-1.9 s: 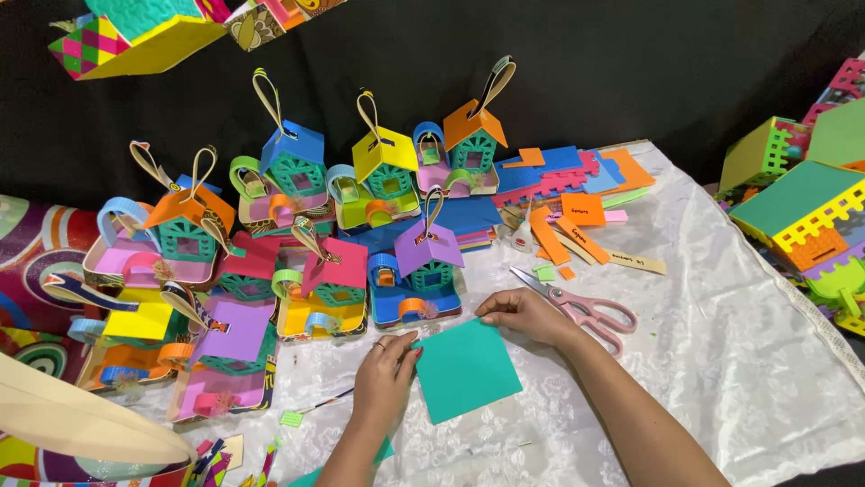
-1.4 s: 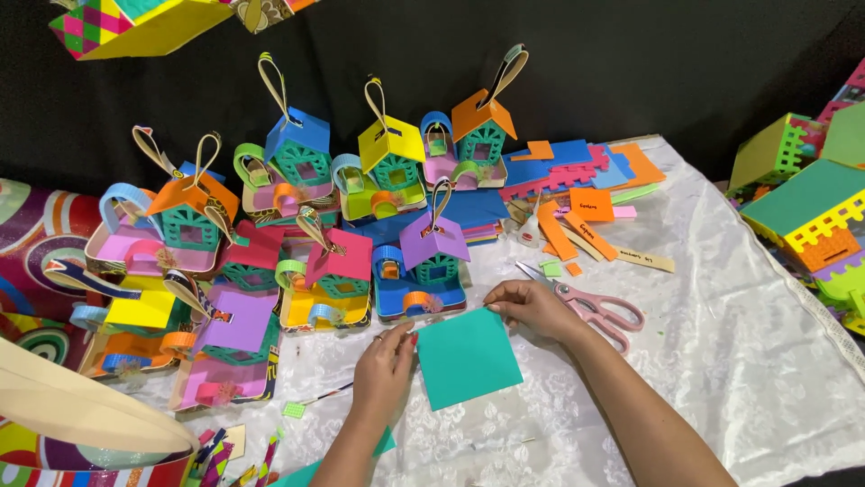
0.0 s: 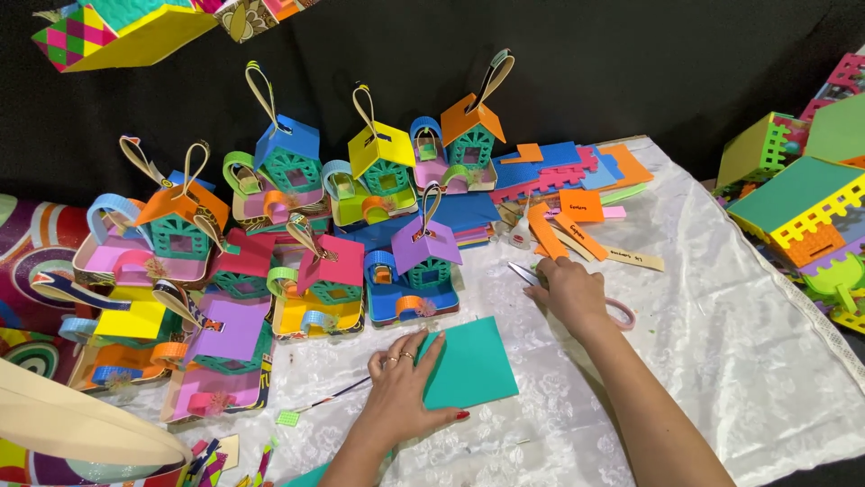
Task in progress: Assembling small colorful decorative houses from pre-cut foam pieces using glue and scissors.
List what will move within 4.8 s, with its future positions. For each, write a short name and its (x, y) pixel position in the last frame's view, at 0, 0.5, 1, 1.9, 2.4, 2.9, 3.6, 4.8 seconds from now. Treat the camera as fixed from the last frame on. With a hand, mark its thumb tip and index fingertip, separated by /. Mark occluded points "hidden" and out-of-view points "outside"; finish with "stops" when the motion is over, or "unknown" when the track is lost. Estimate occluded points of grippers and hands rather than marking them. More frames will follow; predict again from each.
orange-roofed foam house with dark blue arch: (461, 149) (461, 149) (461, 149) (461, 149) (461, 149) (459, 147) (535, 104) (576, 167)
left hand: (465, 413)/(443, 335) (464, 408)/(440, 335) (413, 352)/(411, 346) (385, 341)/(388, 327) (411, 353)/(414, 339) (416, 358)/(421, 341) stops
right hand: (528, 290)/(542, 275) (499, 294)/(505, 283) (515, 279)/(520, 274) (512, 280)/(514, 279) (466, 217)/(469, 199) (439, 187)/(447, 188) (519, 151)/(513, 147) (436, 188)/(443, 185)

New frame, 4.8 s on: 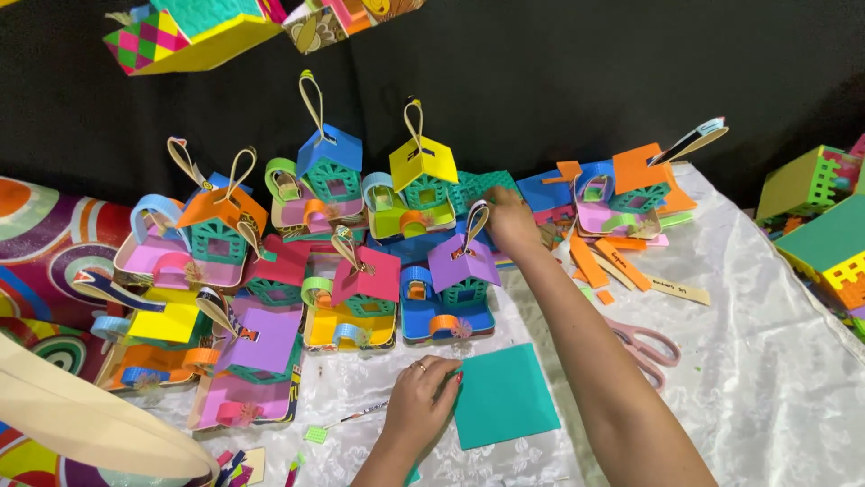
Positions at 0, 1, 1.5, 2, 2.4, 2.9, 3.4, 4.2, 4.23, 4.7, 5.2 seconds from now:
yellow-roofed foam house on lime tray: (414, 189) (415, 178) (414, 177) (416, 183) (423, 167) (425, 175) (423, 197) (402, 186) (401, 185) (386, 169) (393, 172)
left hand: (456, 378)/(461, 363) (456, 376)/(461, 362) (454, 377)/(460, 363) (455, 377)/(461, 363) (457, 377)/(461, 363) (450, 374)/(457, 361) (399, 304)/(392, 284) (383, 248)/(368, 233) (383, 249)/(366, 234) (374, 237)/(363, 229) (374, 241)/(364, 231)
right hand: (477, 205)/(483, 202) (475, 212)/(466, 200) (478, 210)/(458, 191) (457, 232)/(453, 195) (456, 212)/(455, 207) (476, 217)/(474, 205) (479, 234)/(474, 224) (473, 211)/(469, 207) (473, 210)/(468, 207) (472, 205)/(471, 202) (465, 214)/(460, 201)

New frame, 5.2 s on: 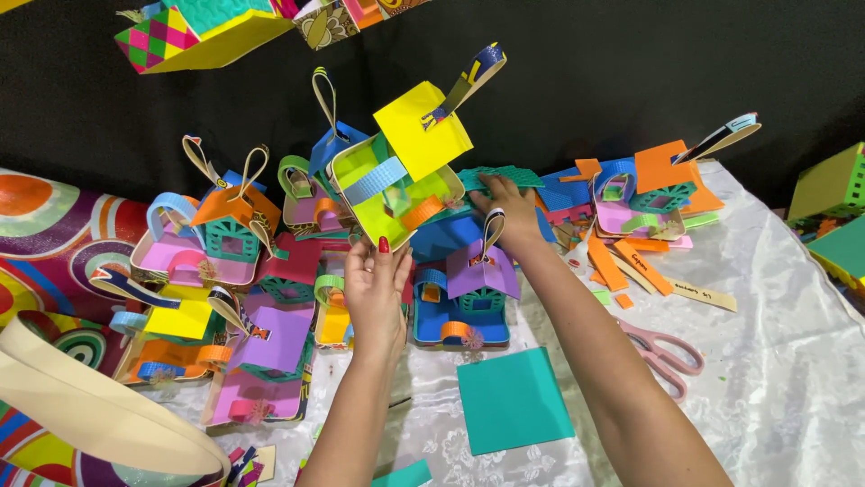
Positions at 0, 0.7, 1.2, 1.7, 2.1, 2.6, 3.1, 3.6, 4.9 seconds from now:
stack of textured teal foam cutouts: (497, 180) (486, 183) (481, 188) (495, 170) (499, 164) (497, 165) (500, 161) (492, 168) (507, 186)
right hand: (477, 212)/(472, 200) (478, 200)/(480, 192) (484, 187)/(482, 186) (488, 200)/(475, 198) (475, 206)/(472, 211) (481, 196)/(473, 190) (482, 189)/(479, 188) (519, 158)/(529, 148) (471, 219)/(467, 211)

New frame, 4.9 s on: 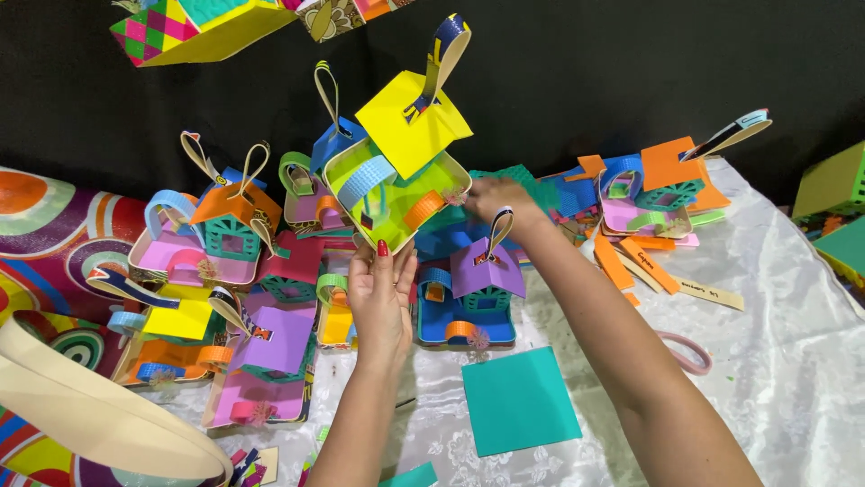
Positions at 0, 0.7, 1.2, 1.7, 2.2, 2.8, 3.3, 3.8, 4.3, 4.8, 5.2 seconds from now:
yellow-roofed foam house on lime tray: (403, 165) (446, 162) (444, 174) (442, 175) (434, 175) stops
teal foam wall piece with window and heart cutouts: hidden (523, 120) (559, 114) (552, 129) (528, 136) (512, 300) (519, 374) (499, 409) (543, 347) (504, 364) (492, 373)
left hand: (382, 244)/(376, 232) (422, 233)/(416, 226) (419, 206)/(401, 211) (444, 243)/(444, 227) (440, 236)/(421, 221) (425, 321)/(465, 294) (473, 386)/(489, 343) (473, 411)/(482, 373) (510, 386)/(488, 341) (469, 396)/(479, 375) (471, 402)/(478, 376)
right hand: (473, 217)/(469, 209) (544, 144)/(549, 137) (556, 138)/(577, 120) (554, 154)/(560, 141) (551, 167)/(545, 155) (561, 286)/(542, 287) (560, 343)/(541, 348) (544, 389)/(535, 383) (524, 371)/(522, 354) (547, 343)/(543, 331) (548, 358)/(541, 338)

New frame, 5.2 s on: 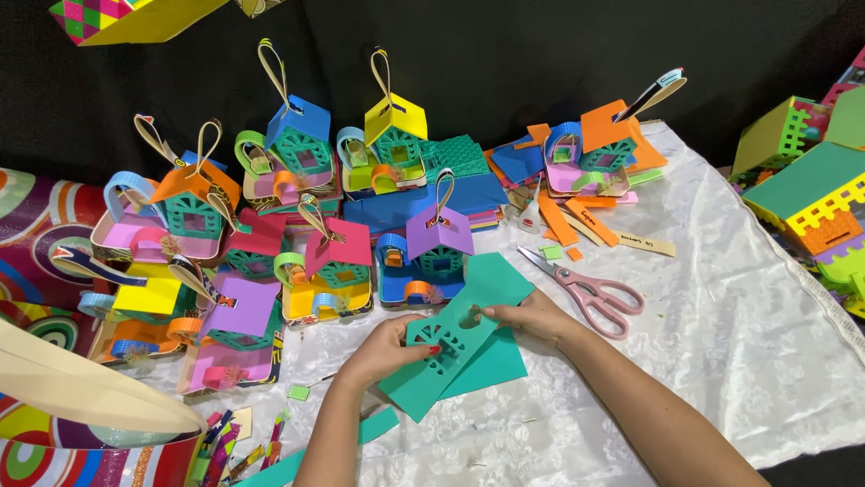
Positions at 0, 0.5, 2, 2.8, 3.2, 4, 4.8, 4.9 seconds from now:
stack of textured teal foam cutouts: (453, 157) (453, 157) (430, 161) (428, 168) (454, 150) (446, 153) (454, 153) (454, 153)
left hand: (430, 352)/(437, 330) (423, 327)/(437, 329) (430, 354)/(424, 349) (428, 352)/(422, 349) (428, 354)/(428, 347) (426, 354)/(429, 346) (428, 354)/(424, 349) (427, 353)/(420, 349)
right hand: (512, 318)/(506, 301) (500, 299)/(499, 283) (435, 152)/(440, 146) (452, 159)/(441, 144) (437, 188)/(445, 182) (449, 177)/(441, 168) (418, 189)/(430, 180) (416, 180)/(432, 176)

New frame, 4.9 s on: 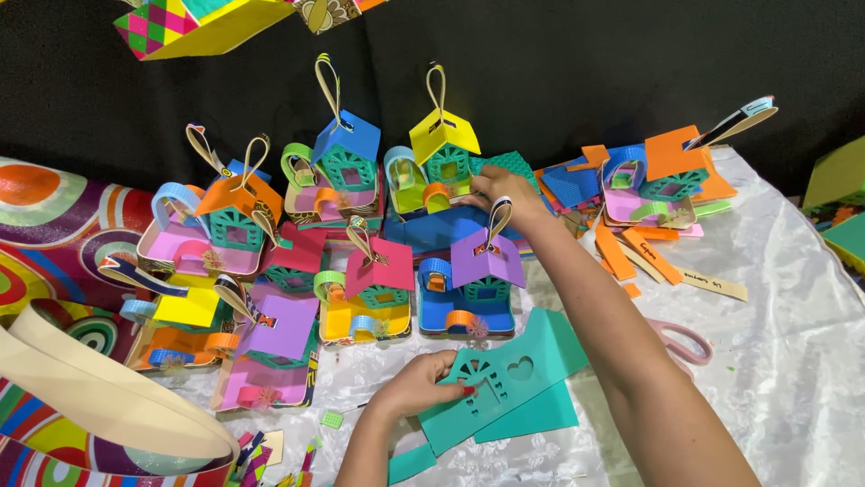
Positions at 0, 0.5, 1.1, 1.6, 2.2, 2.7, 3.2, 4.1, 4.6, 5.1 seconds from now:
teal foam wall piece with window and heart cutouts: (501, 380) (499, 378) (502, 380) (491, 366) (491, 382) (488, 403) (490, 418) (488, 367) (498, 383) (481, 388)
left hand: (467, 390)/(460, 385) (467, 390)/(475, 378) (470, 390)/(479, 375) (451, 374)/(466, 356) (480, 394)/(495, 374) (495, 367)/(507, 367) (438, 345)/(466, 357) (474, 373)/(483, 335) (483, 360)/(489, 324) (456, 336)/(483, 319)
right hand: (461, 200)/(477, 195) (462, 222)/(467, 220) (504, 201)/(485, 180) (582, 253)/(581, 246) (531, 337)/(542, 306) (517, 360)/(532, 302) (529, 366)/(503, 361) (551, 318)/(535, 317) (526, 351)/(518, 351) (515, 372)/(496, 351)

